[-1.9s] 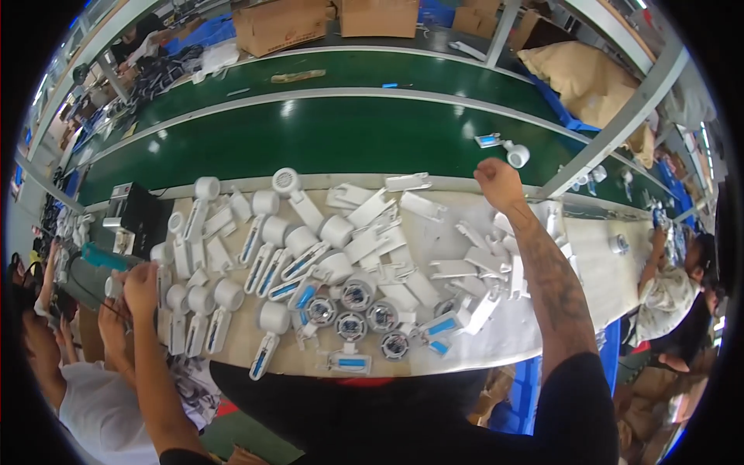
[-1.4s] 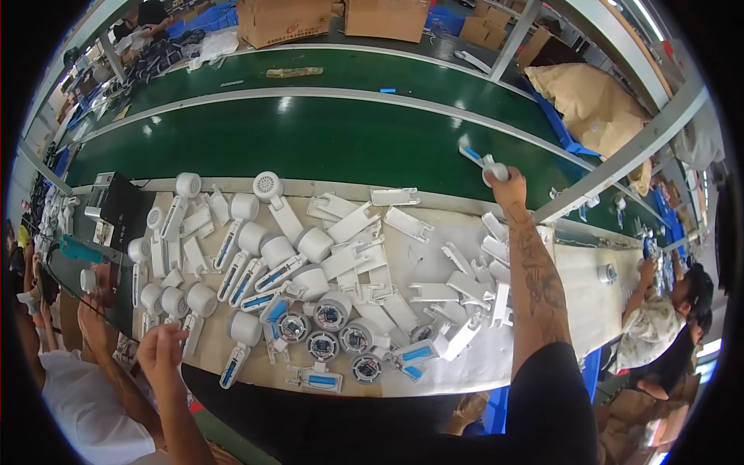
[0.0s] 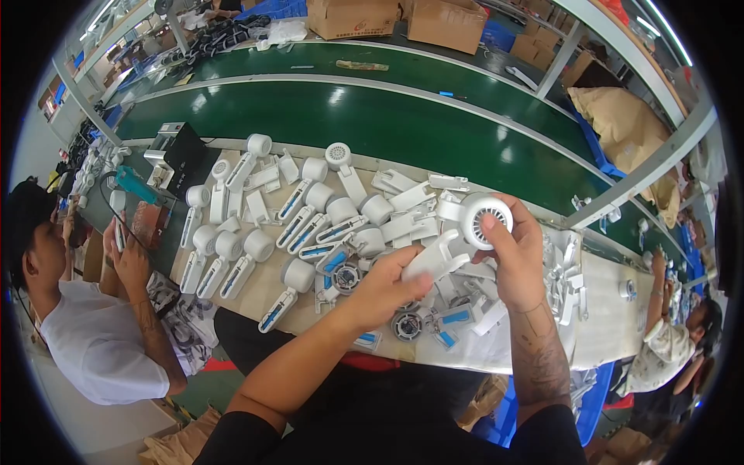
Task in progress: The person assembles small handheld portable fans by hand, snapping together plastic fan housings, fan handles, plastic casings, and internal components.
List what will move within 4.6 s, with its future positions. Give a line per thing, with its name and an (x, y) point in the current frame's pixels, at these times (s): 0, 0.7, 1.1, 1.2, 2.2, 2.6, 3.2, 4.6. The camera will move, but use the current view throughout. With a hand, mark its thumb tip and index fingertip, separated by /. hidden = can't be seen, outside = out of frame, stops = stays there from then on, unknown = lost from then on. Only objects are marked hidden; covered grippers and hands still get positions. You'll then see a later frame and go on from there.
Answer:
white handheld fan: (464, 230) (439, 246) (442, 262) (442, 268) (356, 232) (365, 228) (381, 233) (165, 176)
white plastic handle cover: hidden hidden hidden hidden hidden (489, 227) (411, 262) (182, 194)
left hand: (428, 275)/(440, 258) (413, 263)/(436, 251) (436, 284)/(443, 277) (443, 298)/(445, 292) (362, 243)/(372, 237) (364, 232)/(386, 241) (388, 246)/(403, 239) (179, 181)/(173, 189)
right hand: (480, 218)/(480, 200) (463, 254)/(468, 193) (470, 263)/(463, 207) (468, 275)/(453, 222) (435, 281)/(445, 263) (491, 244)/(487, 229) (424, 287)/(427, 276) (449, 314)/(453, 327)

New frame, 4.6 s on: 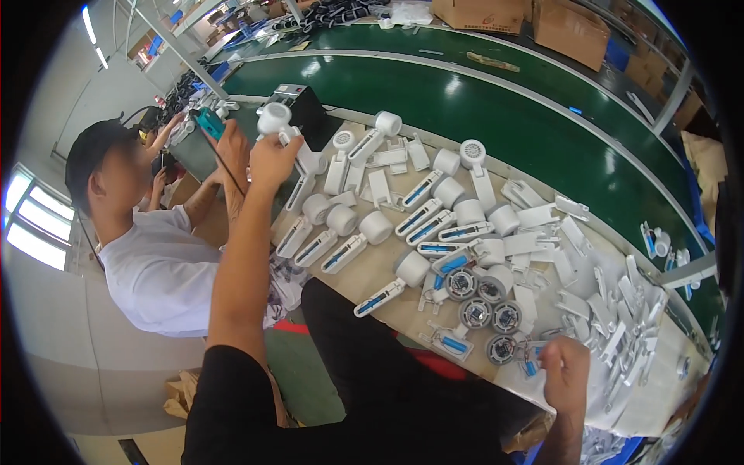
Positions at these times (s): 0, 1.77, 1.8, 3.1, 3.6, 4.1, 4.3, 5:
white handheld fan: (286, 133) (319, 142) stops
white handheld fan: (494, 286) (549, 271) (551, 274) (562, 291) (550, 298) (526, 288) (480, 247) (494, 255)
white plastic handle cover: hidden hidden hidden hidden hidden hidden (569, 257) (519, 293)
left hand: (301, 141)/(291, 148) (500, 241)/(503, 232) (502, 247)/(505, 238) (534, 307)/(537, 304) (535, 333)/(538, 320) (517, 303)/(521, 302) (483, 259)/(491, 254) (485, 259)/(506, 257)
right hand: (547, 347)/(545, 359) (551, 296)/(581, 247) (553, 300)/(584, 249) (581, 305)/(584, 238) (558, 311)/(548, 257) (536, 275)/(532, 243) (562, 264)/(570, 251) (519, 305)/(516, 306)

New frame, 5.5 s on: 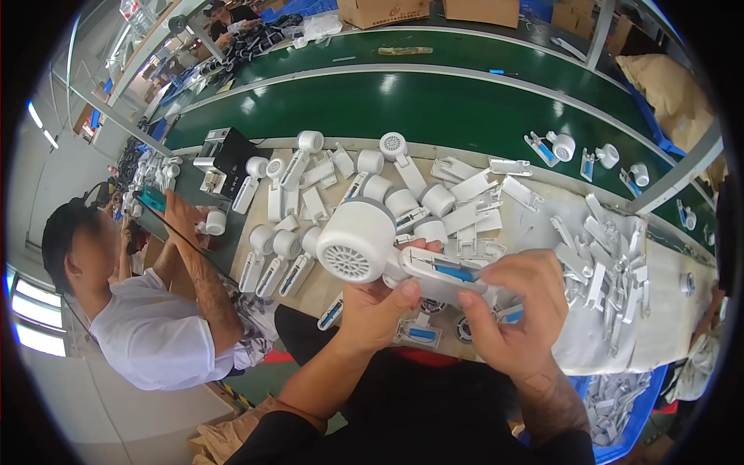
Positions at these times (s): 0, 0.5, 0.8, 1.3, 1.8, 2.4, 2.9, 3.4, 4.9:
white handheld fan: (387, 256) (392, 261) (393, 262) (384, 245) (371, 234) (256, 202) (255, 210) stops
white handheld fan: (553, 148) (553, 148) (553, 148) (553, 148) (553, 148) (553, 148) (491, 97) (517, 213) (421, 229)
white plastic handle cover: (443, 277) (442, 274) (443, 273) (426, 280) (410, 265) (311, 242) (251, 226) stops
left hand: (417, 283)/(414, 239) (424, 297)/(421, 242) (425, 292)/(420, 242) (403, 265)/(407, 243) (376, 238)/(381, 233) (257, 219)/(245, 218) (353, 200)/(357, 188) (486, 232)/(500, 242) (421, 245)/(429, 231)
right hand: (466, 291)/(490, 278) (442, 287)/(471, 272) (442, 287)/(472, 265) (425, 318)/(439, 299) (417, 289)/(420, 291) (535, 158)/(545, 140) (523, 133)/(533, 111) (539, 235)/(539, 184) (530, 184)/(531, 172)

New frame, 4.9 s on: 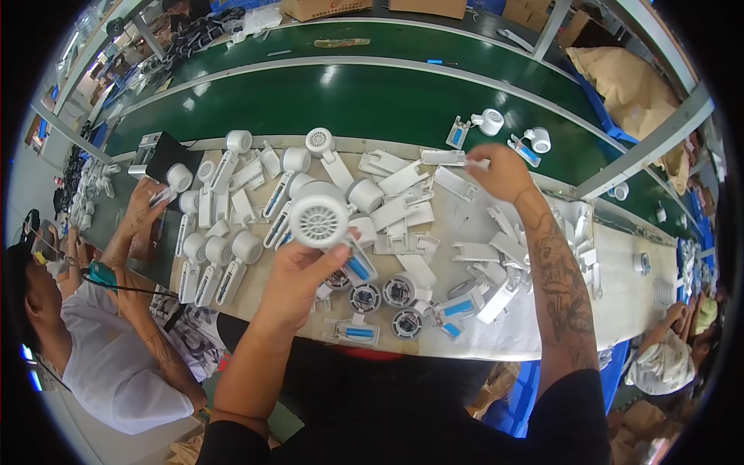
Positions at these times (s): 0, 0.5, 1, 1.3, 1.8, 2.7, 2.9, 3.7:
white handheld fan: (331, 235) (316, 216) (342, 233) (333, 234) (306, 223) (171, 209) (178, 202) (162, 210)
white handheld fan: (478, 126) (478, 126) (478, 126) (478, 126) (478, 126) (478, 126) (383, 96) (396, 218)
white plastic handle cover: (457, 184) (459, 224) (386, 263) (385, 254) (351, 252) (172, 233) (176, 229) (161, 226)
left hand: (342, 247)/(351, 231) (327, 226)/(344, 228) (336, 231)/(370, 237) (360, 242)/(371, 228) (337, 238)/(350, 231) (173, 217)/(167, 219) (179, 212)/(173, 214) (387, 219)/(413, 226)
right hand: (463, 173)/(464, 161) (458, 234)/(456, 221) (396, 275)/(392, 242) (394, 255)/(410, 231) (368, 273)/(371, 279) (453, 122)/(460, 90) (437, 126)/(450, 99) (445, 216)/(444, 171)

